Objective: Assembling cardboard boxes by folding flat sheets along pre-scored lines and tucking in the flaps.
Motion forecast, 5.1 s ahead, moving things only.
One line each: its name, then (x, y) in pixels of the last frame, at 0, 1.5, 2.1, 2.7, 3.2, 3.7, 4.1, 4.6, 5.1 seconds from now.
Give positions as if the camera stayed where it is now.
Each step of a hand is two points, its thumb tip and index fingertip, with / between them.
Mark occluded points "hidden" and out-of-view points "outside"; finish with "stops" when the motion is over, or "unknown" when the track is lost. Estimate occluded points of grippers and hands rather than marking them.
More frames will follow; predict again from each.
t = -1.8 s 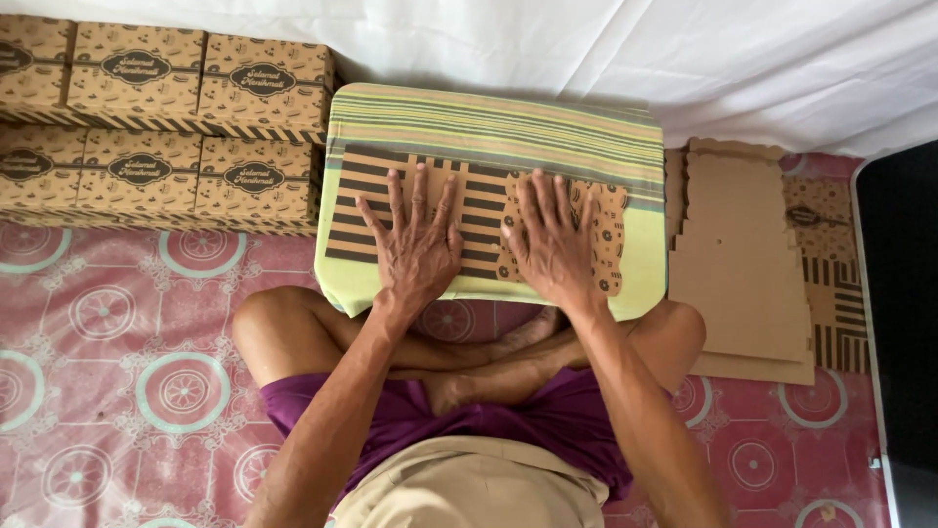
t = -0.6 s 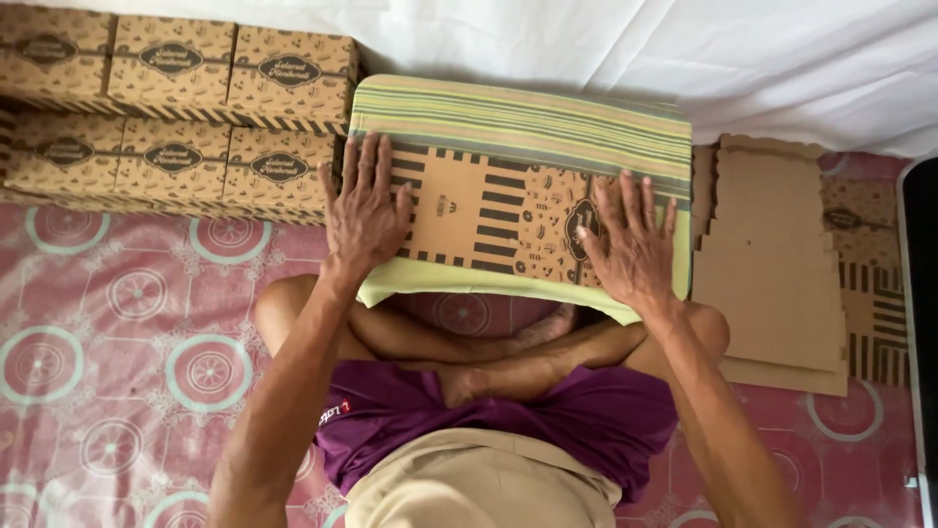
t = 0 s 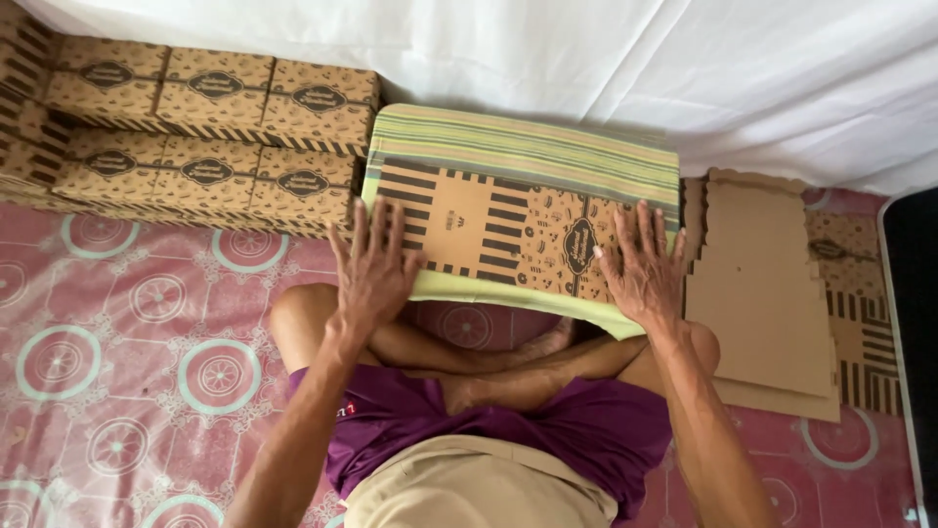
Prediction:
left hand: (420, 245)/(399, 204) (399, 290)/(418, 240) (510, 284)/(491, 230) (569, 245)/(564, 201) (443, 203)/(430, 161) (421, 197)/(403, 157) stops

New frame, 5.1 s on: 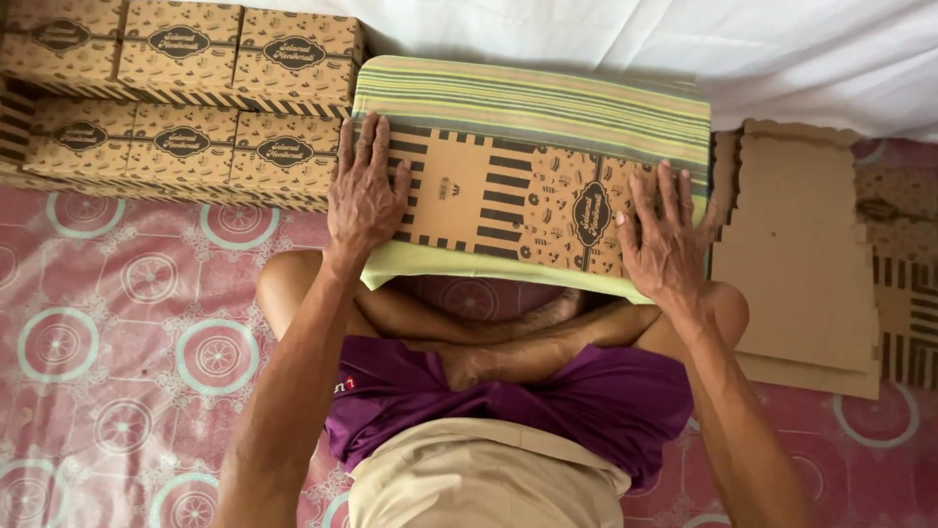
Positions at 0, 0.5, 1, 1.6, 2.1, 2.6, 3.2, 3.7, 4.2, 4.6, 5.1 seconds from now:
left hand: (406, 166)/(383, 121) (409, 162)/(397, 119) (597, 229)/(604, 185) (413, 169)/(384, 124) (504, 201)/(486, 153) (619, 214)/(615, 168) (436, 169)/(428, 126) (510, 204)/(513, 160) (622, 204)/(628, 163) (515, 165)/(512, 118) (397, 159)/(373, 117)

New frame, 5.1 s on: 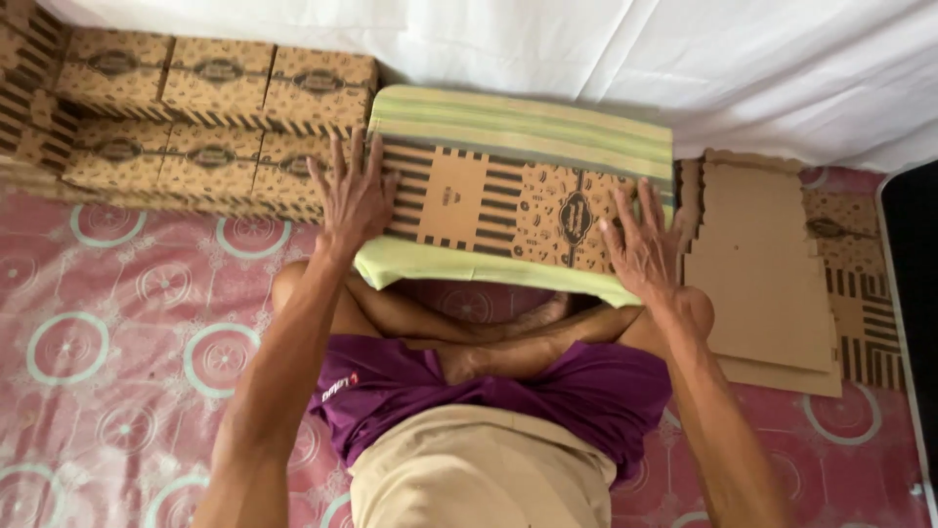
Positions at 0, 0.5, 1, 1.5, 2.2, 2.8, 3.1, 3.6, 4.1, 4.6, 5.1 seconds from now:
printed cardboard box blank: (498, 207) (493, 202) (499, 183) (548, 127) (528, 170) stops
left hand: (397, 174)/(377, 139) (402, 247)/(395, 203) (414, 211)/(426, 197) (431, 160)/(432, 158) (448, 167)/(450, 162) (437, 227)/(433, 201) (436, 220)/(427, 188) (443, 219)/(431, 180) (438, 229)/(418, 191) (443, 217)/(428, 182) (438, 219)/(432, 186)
right hand: (606, 221)/(615, 184) (596, 274)/(604, 238) (643, 223)/(640, 204) (621, 217)/(642, 179) (459, 280)/(453, 256) (456, 289)/(450, 258) (460, 292)/(448, 258) (446, 294)/(452, 253) (451, 297)/(450, 256) (453, 291)/(449, 256) (434, 277)/(437, 239)

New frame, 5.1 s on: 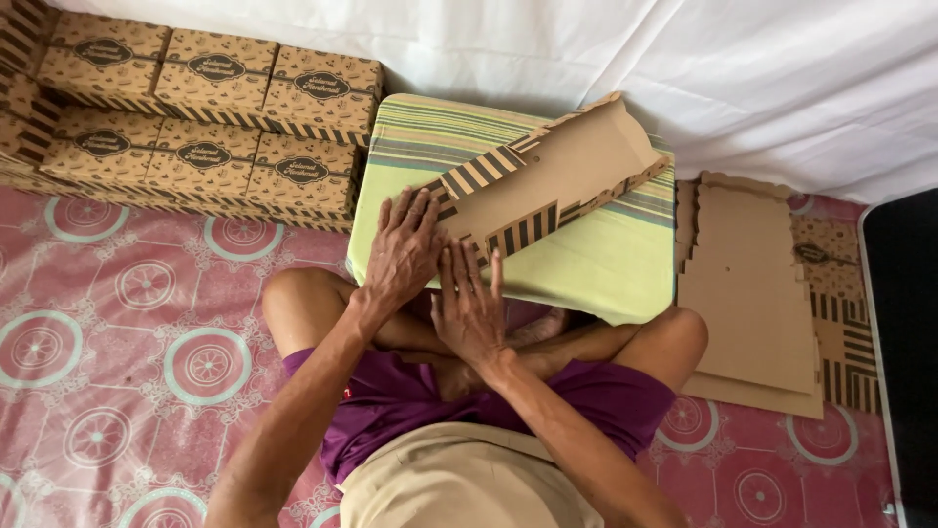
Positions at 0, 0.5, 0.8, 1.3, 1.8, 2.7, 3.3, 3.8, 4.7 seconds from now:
left hand: (443, 231)/(438, 198) (457, 226)/(453, 186) (452, 221)/(445, 170) (457, 224)/(445, 181) (479, 231)/(455, 185) (514, 196)/(499, 172) (552, 184)/(546, 143) (540, 195)/(521, 157) (415, 194)/(402, 184)
right hand: (437, 290)/(442, 251) (436, 299)/(445, 262) (434, 305)/(444, 265) (564, 261)/(570, 229) (561, 246)/(562, 216) (559, 248)/(559, 220) (556, 249)/(558, 222) (548, 254)/(558, 222) (546, 246)/(561, 201)

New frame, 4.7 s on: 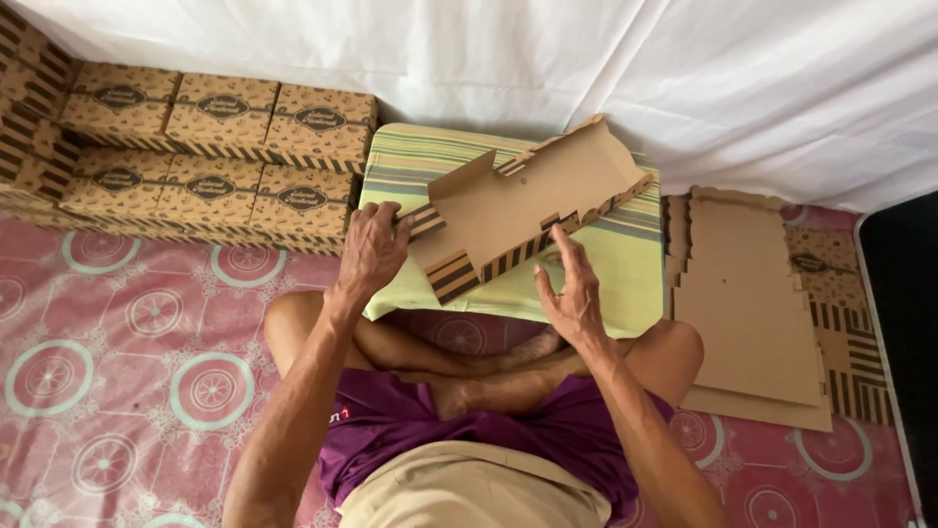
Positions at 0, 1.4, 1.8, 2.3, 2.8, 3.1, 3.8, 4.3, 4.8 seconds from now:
printed cardboard box blank: (520, 205) (526, 210) (490, 219) (490, 208) (491, 200) (501, 180) (509, 177) stops
left hand: (413, 220)/(400, 210) (442, 210)/(425, 224) (410, 263)/(404, 274) (426, 267)/(422, 278) (434, 274)/(435, 284) (470, 266)/(470, 269) (493, 258)/(489, 266) (461, 258)/(466, 268) (464, 257)/(471, 265)
right hand: (541, 266)/(553, 223) (546, 256)/(552, 250) (527, 260)/(533, 243) (531, 163)/(563, 160) (554, 152)/(557, 146) (552, 135)/(557, 128) (496, 274)/(503, 255) (483, 274)/(495, 262) (483, 256)/(493, 263)

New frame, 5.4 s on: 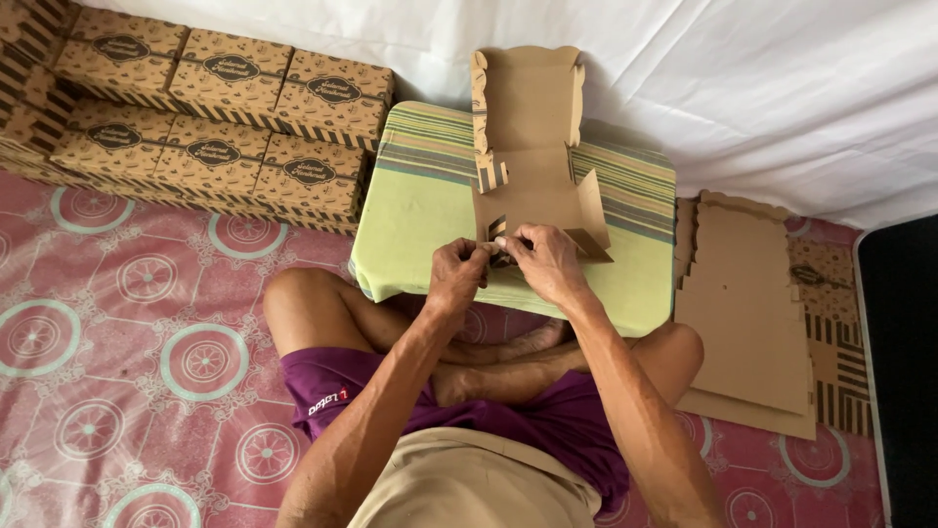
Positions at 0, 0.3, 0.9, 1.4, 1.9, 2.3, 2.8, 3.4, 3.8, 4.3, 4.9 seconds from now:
left hand: (491, 248)/(491, 259) (494, 248)/(494, 259) (490, 244)/(491, 253) (490, 247)/(493, 255) (489, 246)/(494, 257) (489, 251)/(494, 259) (489, 247)/(496, 258) (487, 251)/(497, 257) (474, 248)/(490, 249) (477, 158)/(463, 160) (489, 142)/(485, 156)
right hand: (505, 239)/(510, 251) (503, 242)/(509, 249) (504, 243)/(507, 248) (505, 245)/(509, 251) (511, 239)/(509, 242) (510, 246)/(508, 239) (504, 251)/(504, 242) (507, 230)/(523, 239) (508, 252)/(514, 262) (520, 259)/(524, 267) (516, 259)/(523, 264)

